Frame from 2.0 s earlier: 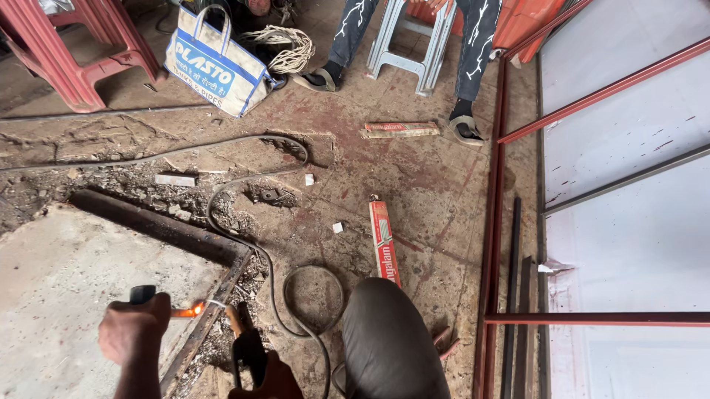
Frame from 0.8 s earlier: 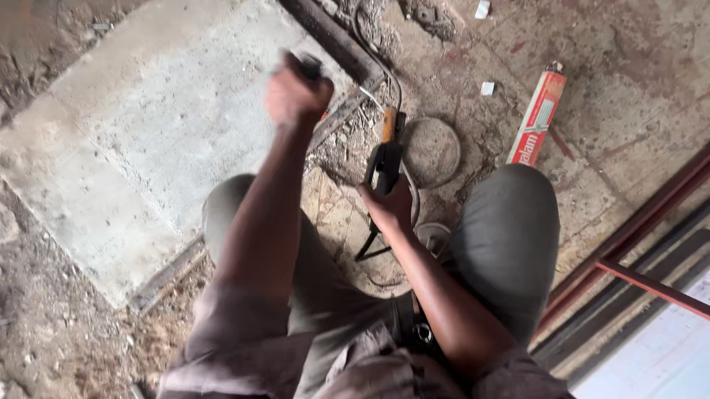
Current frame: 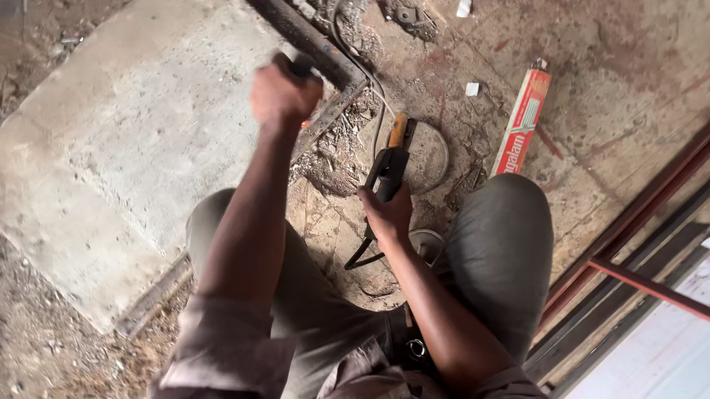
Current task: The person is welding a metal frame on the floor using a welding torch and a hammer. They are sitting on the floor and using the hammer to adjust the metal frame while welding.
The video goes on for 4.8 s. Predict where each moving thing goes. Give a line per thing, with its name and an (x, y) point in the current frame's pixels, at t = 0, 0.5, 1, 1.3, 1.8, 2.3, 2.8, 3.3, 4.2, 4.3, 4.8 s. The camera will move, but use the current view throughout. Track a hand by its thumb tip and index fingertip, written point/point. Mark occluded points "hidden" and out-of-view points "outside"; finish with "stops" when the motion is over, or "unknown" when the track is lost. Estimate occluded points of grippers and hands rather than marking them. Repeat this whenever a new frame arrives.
black and orange welding electrode holder: (390, 165) (392, 166) (393, 176) (384, 166) (390, 167) (391, 162) (391, 119) (372, 116) (364, 112) (367, 118) (362, 111)
dark hammer-like hand tool: (300, 67) (310, 83) (312, 84) (304, 54) (283, 42) (281, 95) (243, 86) (237, 82) (228, 79) (232, 81) (225, 73)
left hand: (302, 74)/(294, 79) (314, 94)/(303, 86) (318, 85)/(311, 81) (314, 63)/(302, 64) (295, 58)/(291, 57) (287, 105)/(281, 107) (253, 101)/(252, 94) (248, 100)/(247, 89) (242, 98)/(235, 88) (240, 97)/(233, 89) (233, 87)/(230, 85)
right hand: (359, 188)/(380, 184) (361, 191)/(384, 186) (362, 194)/(384, 192) (356, 194)/(377, 193) (359, 191)/(379, 189) (362, 185)/(383, 184) (363, 142)/(378, 144) (348, 144)/(370, 152) (345, 140)/(366, 145) (344, 143)/(364, 149) (340, 141)/(359, 150)

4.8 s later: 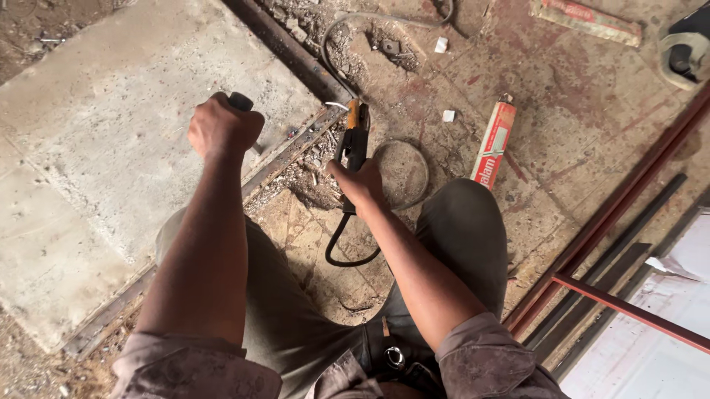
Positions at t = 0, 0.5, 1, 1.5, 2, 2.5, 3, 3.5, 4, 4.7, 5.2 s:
black and orange welding electrode holder: (353, 147) (343, 163) (299, 169) (296, 144) (287, 160) (287, 156) (287, 164) (282, 163) (292, 177) (312, 149) (349, 141)
dark hammer-like hand tool: (240, 104) (223, 128) (192, 137) (159, 127) (168, 129) (173, 133) (179, 132) (182, 130) (192, 147) (199, 80) (247, 83)
left hand: (245, 116)/(242, 114) (241, 144)/(213, 138) (211, 145)/(182, 153) (180, 132)/(167, 160) (191, 133)/(174, 159) (192, 137)/(177, 158) (199, 135)/(182, 154) (204, 135)/(182, 154) (219, 141)/(208, 153) (226, 88)/(195, 101) (261, 86)/(250, 100)
right hand: (332, 170)/(347, 180) (319, 176)/(335, 187) (287, 209)/(319, 163) (285, 194)/(310, 126) (281, 206)/(300, 143) (281, 207)/(299, 140) (283, 210)/(301, 148) (281, 214)/(298, 151) (286, 224)/(296, 157) (309, 197)/(323, 144) (342, 169)/(366, 122)

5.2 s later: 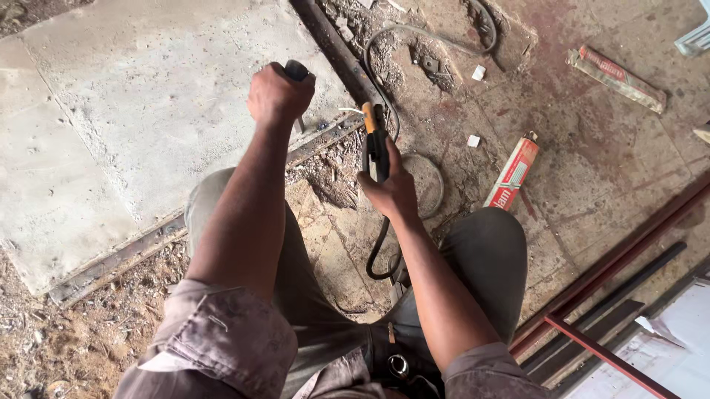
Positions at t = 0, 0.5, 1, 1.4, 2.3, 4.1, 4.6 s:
black and orange welding electrode holder: (375, 151) (382, 138) (379, 142) (349, 149) (382, 144) (359, 154) (348, 159)
dark hammer-like hand tool: (295, 72) (290, 65) (290, 63) (241, 91) (257, 93) (233, 98) (222, 111)
left hand: (308, 78)/(292, 88) (303, 75)/(284, 76) (304, 77)/(290, 77) (265, 103)/(233, 103) (255, 70)/(248, 83) (224, 76)/(225, 83) (211, 99)/(210, 113)
right hand: (362, 174)/(394, 137) (366, 163)/(402, 127) (366, 166)/(402, 130) (340, 171)/(374, 137) (370, 152)/(397, 141) (334, 172)/(374, 152) (325, 177)/(361, 155)

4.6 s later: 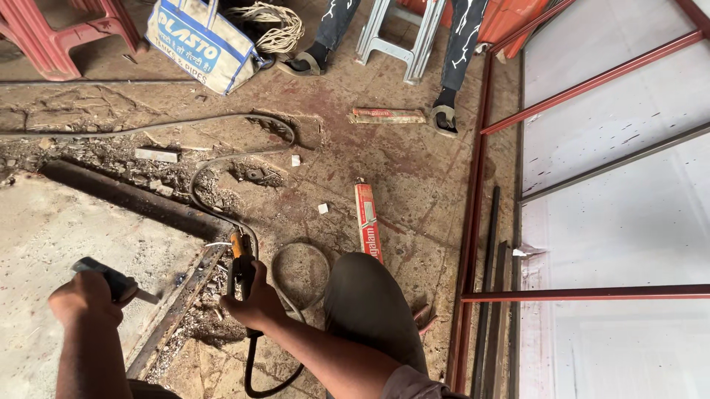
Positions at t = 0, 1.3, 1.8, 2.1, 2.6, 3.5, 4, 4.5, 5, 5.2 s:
black and orange welding electrode holder: (243, 277) (276, 248) (288, 242) (296, 204) (265, 231) (284, 239) (291, 233) (288, 238) (285, 238) (299, 237)
dark hammer-like hand tool: (113, 282) (115, 281) (110, 279) (112, 280) (123, 280) (97, 296) (110, 286) (101, 290) (97, 296) (117, 293)
left hand: (98, 277)/(101, 289) (83, 267)/(101, 286) (117, 299)/(98, 289) (117, 293)/(99, 288) (127, 310)/(100, 293) (113, 276)/(93, 273) (97, 262)/(98, 269) (108, 282)/(95, 280) (100, 265)/(98, 281) (107, 267)/(108, 282)
right hand: (225, 305)/(257, 265) (263, 248)/(274, 241) (288, 228)/(286, 230) (277, 226)/(307, 196) (249, 248)/(277, 222) (298, 228)/(279, 237) (308, 224)/(285, 234) (304, 227)/(279, 236) (304, 228)/(280, 239) (310, 226)/(284, 239)

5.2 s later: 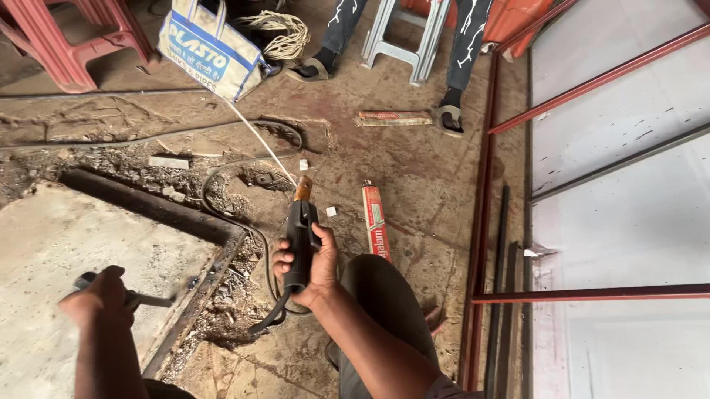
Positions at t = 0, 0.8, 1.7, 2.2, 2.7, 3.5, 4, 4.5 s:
black and orange welding electrode holder: (300, 236) (302, 240) (295, 236) (298, 238) (287, 219) (289, 223) (269, 255) (274, 283)
dark hammer-like hand tool: (125, 296) (126, 301) (140, 290) (133, 287) (119, 262) (141, 251) (136, 268) (123, 334)
left hand: (115, 270)/(116, 285) (132, 317)/(118, 313) (140, 306)/(126, 300) (138, 274)/(127, 282) (106, 251)/(123, 250) (127, 244)/(129, 245) (119, 252)/(125, 254) (134, 262)/(137, 265)
right hand: (310, 224)/(285, 238) (315, 229)/(292, 241) (321, 233)/(289, 238) (319, 236)/(284, 241) (310, 220)/(288, 242) (314, 216)/(277, 222) (297, 262)/(269, 282) (301, 278)/(263, 294)

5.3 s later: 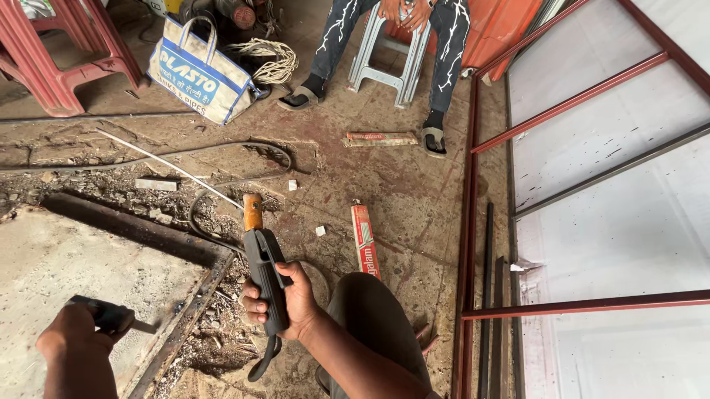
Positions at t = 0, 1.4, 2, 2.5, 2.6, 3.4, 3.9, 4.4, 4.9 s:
black and orange welding electrode holder: (264, 266) (257, 268) (244, 283) (245, 281) (255, 273) (279, 279) (280, 281) (279, 285) (279, 288)
dark hammer-like hand tool: (108, 316) (130, 314) (140, 303) (148, 291) (154, 276) (190, 236) (196, 232) (194, 239) (196, 242)
left hand: (89, 307)/(95, 302) (122, 283)/(125, 293) (134, 269)/(133, 285) (146, 260)/(151, 260) (157, 256)/(156, 251) (201, 239)/(187, 242) (207, 238)/(204, 238) (206, 240)/(204, 242) (208, 239)/(199, 243)
right hand: (282, 264)/(256, 282) (249, 304)/(274, 251) (238, 325)/(258, 268) (246, 317)/(262, 261) (254, 307)/(270, 254) (280, 309)/(291, 259) (281, 313)/(294, 262) (280, 318)/(291, 266) (279, 319)/(291, 269)

